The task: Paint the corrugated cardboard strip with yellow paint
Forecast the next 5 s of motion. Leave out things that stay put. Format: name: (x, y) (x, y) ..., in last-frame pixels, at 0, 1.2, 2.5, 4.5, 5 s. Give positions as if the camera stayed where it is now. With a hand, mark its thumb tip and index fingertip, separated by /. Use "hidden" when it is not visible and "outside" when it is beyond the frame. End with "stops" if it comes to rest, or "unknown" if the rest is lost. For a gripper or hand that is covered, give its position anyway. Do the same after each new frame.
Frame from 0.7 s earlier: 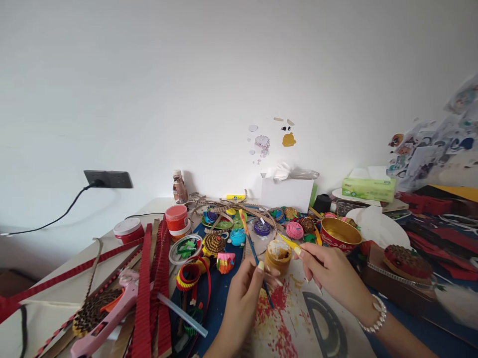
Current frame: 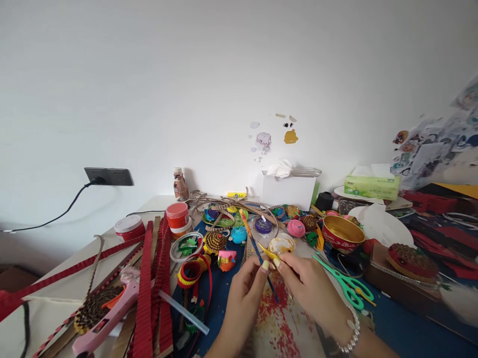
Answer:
blue-handled paintbrush: (258, 255) (269, 262) (268, 264) (258, 254) (259, 253)
yellow tweezers: (272, 256) (277, 265) (277, 269) hidden (435, 249)
left hand: (269, 264)/(272, 275) (279, 269)/(285, 282) (279, 271)/(281, 289) (270, 262)/(275, 270) (270, 260)/(276, 268)
right hand: (278, 261)/(285, 280) (284, 274)/(276, 276) (282, 276)/(276, 282) unknown

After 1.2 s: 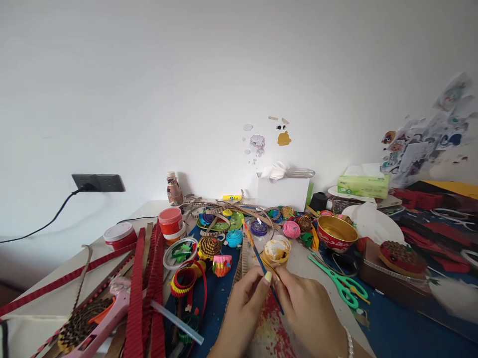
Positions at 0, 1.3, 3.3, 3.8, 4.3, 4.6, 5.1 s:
blue-handled paintbrush: (263, 266) (262, 269) (252, 259) stops
yellow tweezers: (272, 268) (272, 272) hidden (423, 245) (405, 246) (396, 245) (400, 236)
white tissue sheet: hidden hidden hidden (378, 266) (375, 269) (372, 268) (392, 277)
left hand: (273, 273)/(280, 286) (273, 275)/(276, 293) (264, 266)/(269, 274) (264, 264)/(271, 272) (266, 267)/(270, 279) (266, 267)/(269, 281) (264, 265)/(263, 283)

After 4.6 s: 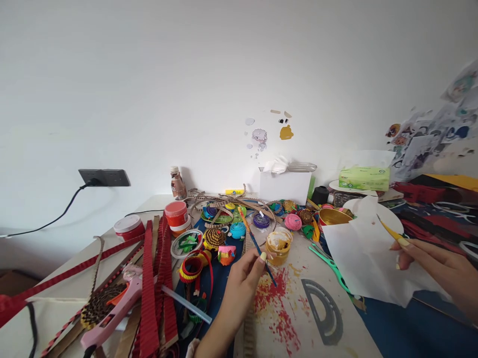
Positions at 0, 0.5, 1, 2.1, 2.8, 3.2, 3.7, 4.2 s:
yellow tweezers: (394, 235) (397, 225) (397, 245) (331, 243) (364, 298) (366, 266) (368, 277) (357, 273)
white tissue sheet: (370, 257) (388, 263) (384, 300) (332, 303) (329, 321) (333, 317) stops
left hand: (269, 254)/(271, 267) (267, 252)/(265, 269) (265, 252)/(265, 266) (261, 249)/(266, 255) stops
right hand: (401, 243)/(404, 266) (411, 238)/(416, 265) (391, 263)/(412, 302) (336, 246)/(348, 272) (364, 297)/(369, 331) (372, 269)/(384, 308) (375, 279)/(394, 323) (364, 275)/(374, 311)

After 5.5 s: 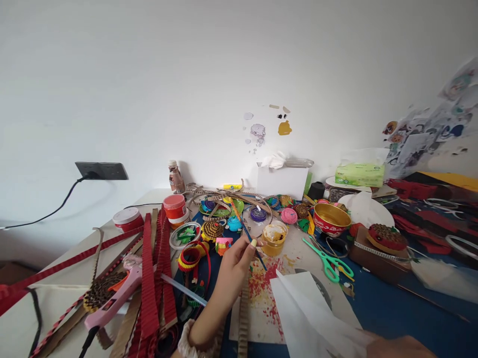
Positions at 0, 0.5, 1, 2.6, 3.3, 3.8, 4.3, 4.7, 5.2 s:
blue-handled paintbrush: (249, 237) (258, 245) (262, 247) (263, 250) (284, 285) (283, 284) (274, 265) (266, 247) (266, 246)
yellow tweezers: hidden hidden (321, 313) (351, 291) (414, 271) (412, 272) (408, 274) (402, 236) (392, 216)
white tissue sheet: hidden hidden (302, 316) (318, 324) (345, 304) (341, 308) (339, 313) (351, 307) (343, 296)
left hand: (259, 240)/(265, 248) (270, 248)/(270, 263) (272, 253)/(272, 263) (274, 253)/(276, 265) (298, 291)/(299, 310) (293, 290)/(295, 306) (282, 271)/(294, 260) (270, 252)/(282, 236) (270, 243)/(271, 254)

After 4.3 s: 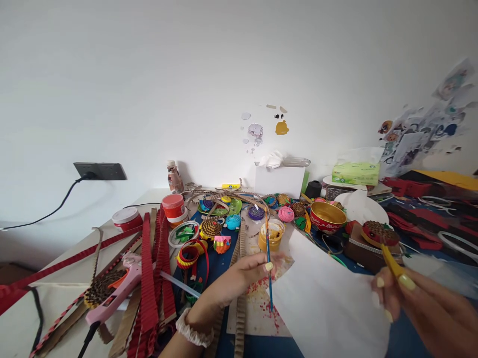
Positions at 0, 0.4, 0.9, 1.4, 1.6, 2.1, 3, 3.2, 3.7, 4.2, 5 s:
blue-handled paintbrush: (269, 261) (261, 243) (261, 242) (254, 238) (258, 237) (263, 239) (263, 243) (264, 244) (273, 281) (272, 276) (259, 241)
yellow tweezers: (394, 266) (386, 230) (376, 211) (372, 208) (358, 215) (342, 240) (345, 286) (357, 274) (345, 253) (346, 293) (321, 281)
white tissue sheet: (329, 303) (335, 295) hidden hidden (312, 276) (299, 282) (299, 277) (306, 270) (316, 287) (304, 306) (297, 303)
left hand: (276, 266)/(288, 256) (265, 248)/(276, 233) (264, 239)/(266, 250) (259, 241)/(261, 252) (264, 240)/(266, 250) (271, 243)/(273, 255) (267, 243)/(271, 255) (270, 248)/(274, 260) (281, 296)/(285, 331) (279, 285)/(285, 308) (267, 243)/(271, 261)
right hand: (396, 275)/(393, 308) (387, 230)/(379, 255) (379, 213)/(373, 238) (378, 211)/(372, 232) (362, 217)/(359, 240) (342, 239)/(336, 253) (349, 285)/(346, 311) (359, 273)/(357, 296) (350, 255)/(346, 273) (333, 298)/(334, 308) (314, 288)/(310, 289)

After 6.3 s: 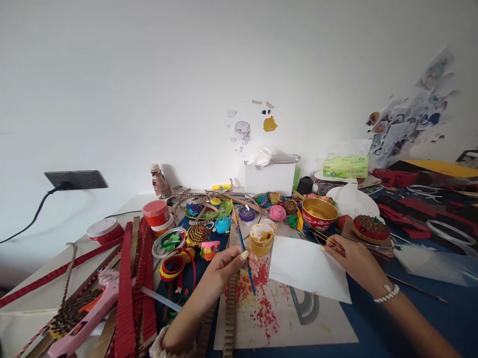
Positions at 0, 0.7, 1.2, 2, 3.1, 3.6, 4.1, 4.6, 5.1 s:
blue-handled paintbrush: (244, 250) (244, 246) (245, 249) (266, 230) (286, 245) (284, 246) (289, 223) (306, 221) (297, 228)
yellow tweezers: (329, 242) hidden hidden (292, 269) stops
white tissue sheet: (308, 266) (321, 265) (332, 263) stops
brown corrugated cardboard strip: (230, 306) (230, 306) (230, 306) (232, 293) (234, 301) (232, 296) (255, 294) (253, 284) (251, 277)
left hand: (254, 251)/(258, 265) (254, 252)/(256, 266) (253, 252)/(256, 269) (230, 249)/(232, 248) (237, 238)/(231, 233) (233, 234)/(228, 231) (247, 245)/(245, 243) (256, 250)/(258, 254) (254, 254)/(258, 241)

